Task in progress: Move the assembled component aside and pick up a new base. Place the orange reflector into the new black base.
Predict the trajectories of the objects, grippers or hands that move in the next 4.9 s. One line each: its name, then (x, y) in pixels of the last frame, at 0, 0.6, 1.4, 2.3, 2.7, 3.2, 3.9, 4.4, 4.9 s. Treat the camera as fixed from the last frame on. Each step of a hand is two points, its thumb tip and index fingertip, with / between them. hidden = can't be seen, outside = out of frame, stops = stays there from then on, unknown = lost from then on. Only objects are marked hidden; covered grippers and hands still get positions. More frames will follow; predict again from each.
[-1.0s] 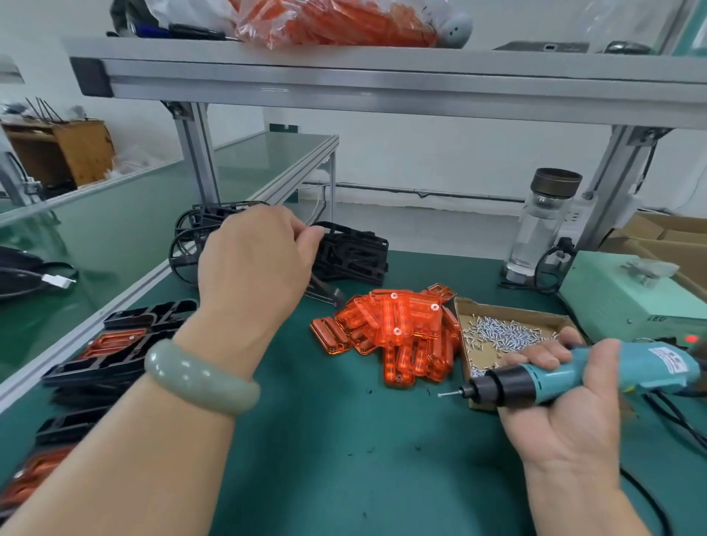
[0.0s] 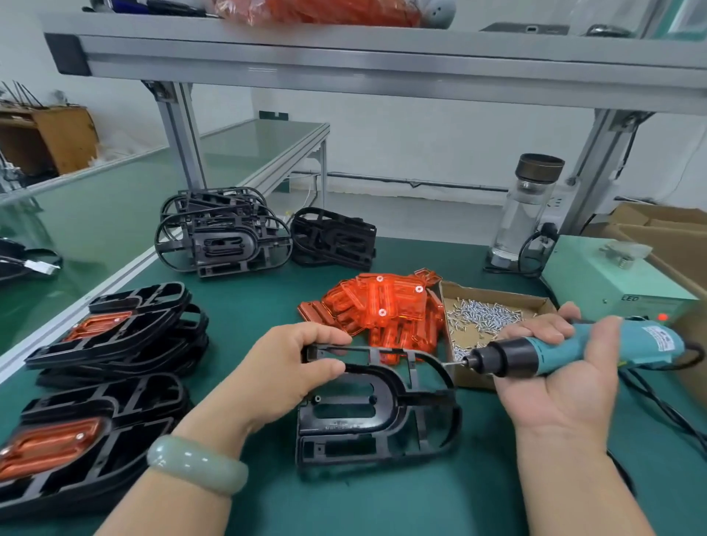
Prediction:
teal electric screwdriver: (577, 348) (572, 348) (565, 348) (565, 350) (564, 351) (561, 352) stops
orange reflector: hidden hidden (374, 300) (395, 336) (391, 347) (350, 372) (367, 373) (360, 411) (361, 415)
left hand: (343, 367)/(352, 347) (349, 375)/(361, 357) (386, 301)/(370, 311) (377, 340)/(374, 316) (364, 352)/(367, 309) (336, 334)/(351, 333) (352, 354)/(370, 335) (363, 375)/(367, 388) (356, 369)/(358, 365)
right hand: (603, 314)/(575, 311) (604, 313)/(567, 310) (598, 312)/(561, 309) (599, 314)/(562, 310) (595, 312)/(559, 312) (593, 314)/(556, 312) (587, 313)/(551, 312) stops

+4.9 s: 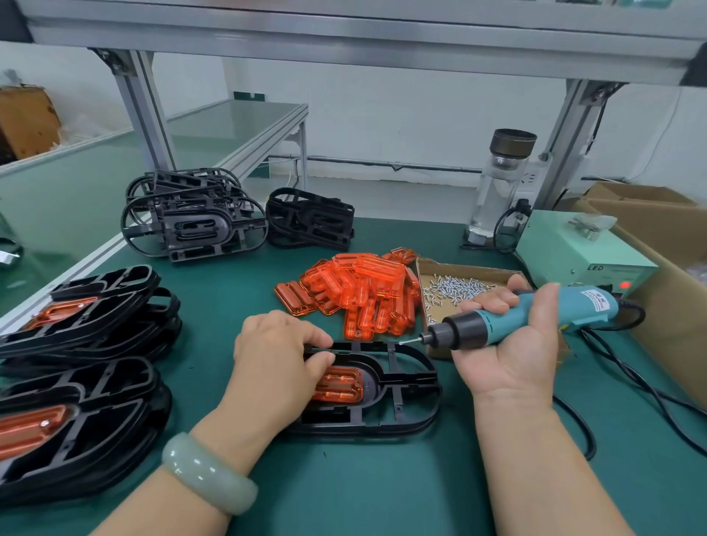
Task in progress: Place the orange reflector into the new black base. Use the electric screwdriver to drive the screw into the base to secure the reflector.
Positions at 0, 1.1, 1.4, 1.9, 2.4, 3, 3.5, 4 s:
teal electric screwdriver: (524, 318) (527, 318) (535, 315) (544, 317) (543, 318) (527, 318) (513, 318) (512, 318)
black plastic base: (360, 389) (373, 399) stops
orange reflector: (331, 385) (342, 397) stops
left hand: (332, 346)/(335, 341) (324, 390)/(327, 396) (356, 336)/(360, 326) (447, 309)/(448, 319) (448, 308)/(454, 315) (352, 293)/(357, 286) (361, 337)/(375, 338) (366, 346)/(384, 349)
right hand: (552, 280)/(519, 281) (556, 280)/(523, 279) (560, 277)/(529, 277) (571, 276)/(544, 276) (574, 279)/(541, 275) (547, 275)/(523, 278) (536, 275)/(511, 280) (532, 273)/(508, 279)

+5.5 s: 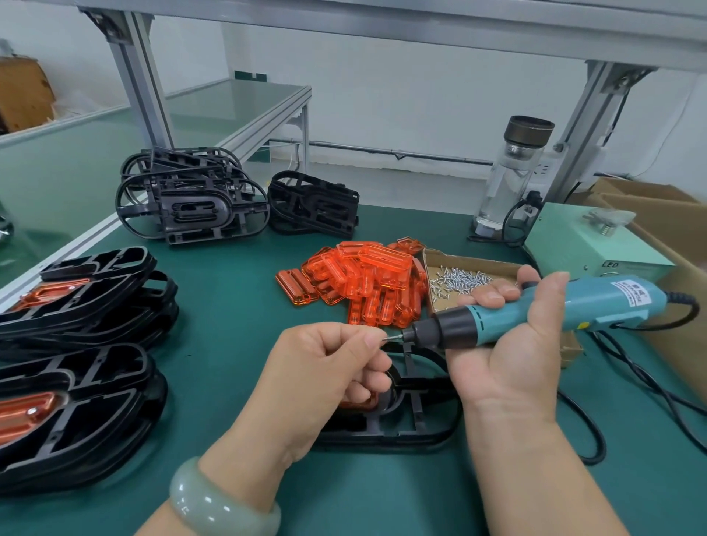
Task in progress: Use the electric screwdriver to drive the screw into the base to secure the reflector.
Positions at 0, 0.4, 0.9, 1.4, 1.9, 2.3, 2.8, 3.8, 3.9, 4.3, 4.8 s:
teal electric screwdriver: (539, 314) (540, 314) (546, 316) (553, 296) (533, 282) (530, 277) (548, 286) (553, 295) (555, 295) (544, 278) (529, 272)
small silver screw: (382, 339) (378, 338) (378, 336) (392, 365) (385, 390) (384, 392) (381, 373) (378, 363) (375, 363) (385, 381) (382, 393)
left hand: (386, 329)/(394, 346) (373, 336)/(384, 337) (362, 334)/(365, 331) (361, 379)/(372, 374) (365, 380)/(373, 375) (365, 380)/(373, 374) (360, 366)/(372, 365) (381, 363)/(386, 357) (383, 370)/(382, 343) (366, 386)/(373, 385) (365, 385)/(372, 383)
right hand: (557, 267)/(528, 272) (555, 267)/(529, 272) (560, 266)/(534, 275) (530, 254)/(519, 273) (486, 254)/(484, 270) (478, 255)/(479, 264) (516, 250)/(505, 259) (535, 256)/(513, 256) (536, 256)/(516, 255) (498, 255)/(492, 256) (476, 258)/(473, 256)

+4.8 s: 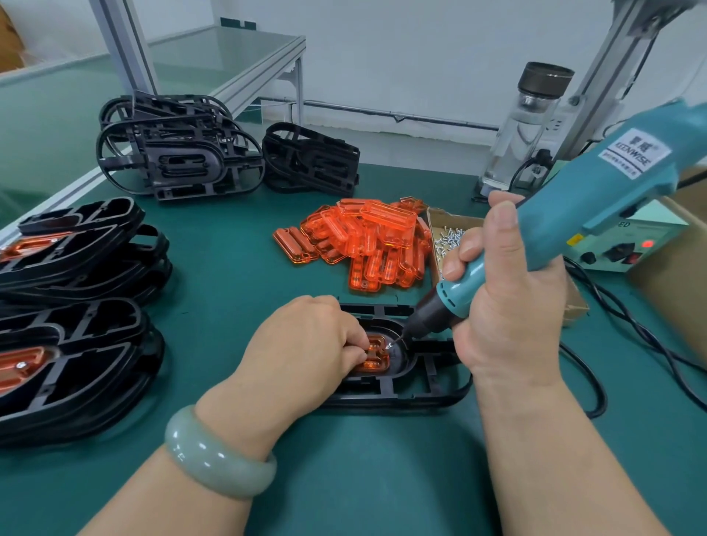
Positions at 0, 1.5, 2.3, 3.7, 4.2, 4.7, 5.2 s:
teal electric screwdriver: (552, 219) (499, 186) (544, 206) (646, 243) (632, 243) (616, 248) (562, 296)
left hand: (369, 341)/(376, 340) (371, 337)/(379, 333) (376, 339)/(386, 333) (470, 252)/(466, 264) (483, 247)/(466, 252) (325, 255)/(336, 245) (318, 301)/(313, 289)
right hand: (495, 204)/(491, 203) (407, 221)/(420, 214) (452, 219)/(454, 204) (598, 206)/(600, 214) (586, 206)/(583, 211) (576, 204)/(565, 221) (554, 239)/(539, 259)

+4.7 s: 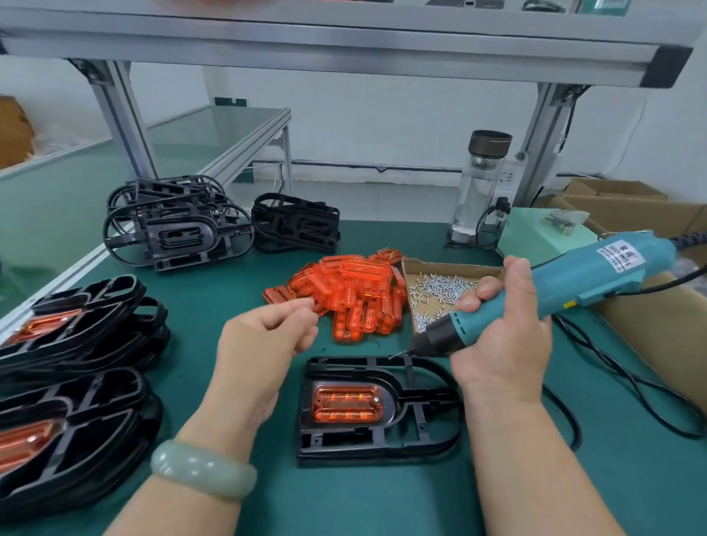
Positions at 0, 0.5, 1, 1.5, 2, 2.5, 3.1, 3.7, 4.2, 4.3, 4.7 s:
teal electric screwdriver: (547, 291) (509, 335) (502, 346) (495, 345) (511, 338) (476, 312) (473, 301) (468, 294) (455, 285) (445, 277) (385, 249)
black plastic base: (378, 408) (378, 408) (378, 408) (378, 408) (378, 408) (383, 406) (393, 408) stops
orange reflector: (347, 403) (347, 403) (347, 403) (347, 403) (347, 403) (357, 401) (369, 403) stops
small silver screw: hidden (320, 362) (337, 363) (351, 364) (351, 365) (329, 385) (340, 393) (338, 398) (335, 400) stops
left hand: (308, 313)/(316, 303) (302, 356)/(296, 345) (330, 362)/(341, 357) (342, 357)/(350, 372) (311, 362)/(318, 359) (328, 410)/(332, 374) (343, 411)/(342, 373) stops
right hand: (510, 256)/(505, 270) (496, 287)/(485, 305) (510, 297)/(491, 308) (498, 295)/(483, 305) (500, 288)/(489, 304) (450, 271)/(445, 298) (436, 272)/(437, 292) (429, 271)/(426, 287) (405, 270)/(406, 277) (391, 272)/(394, 273) (328, 275)/(331, 262)

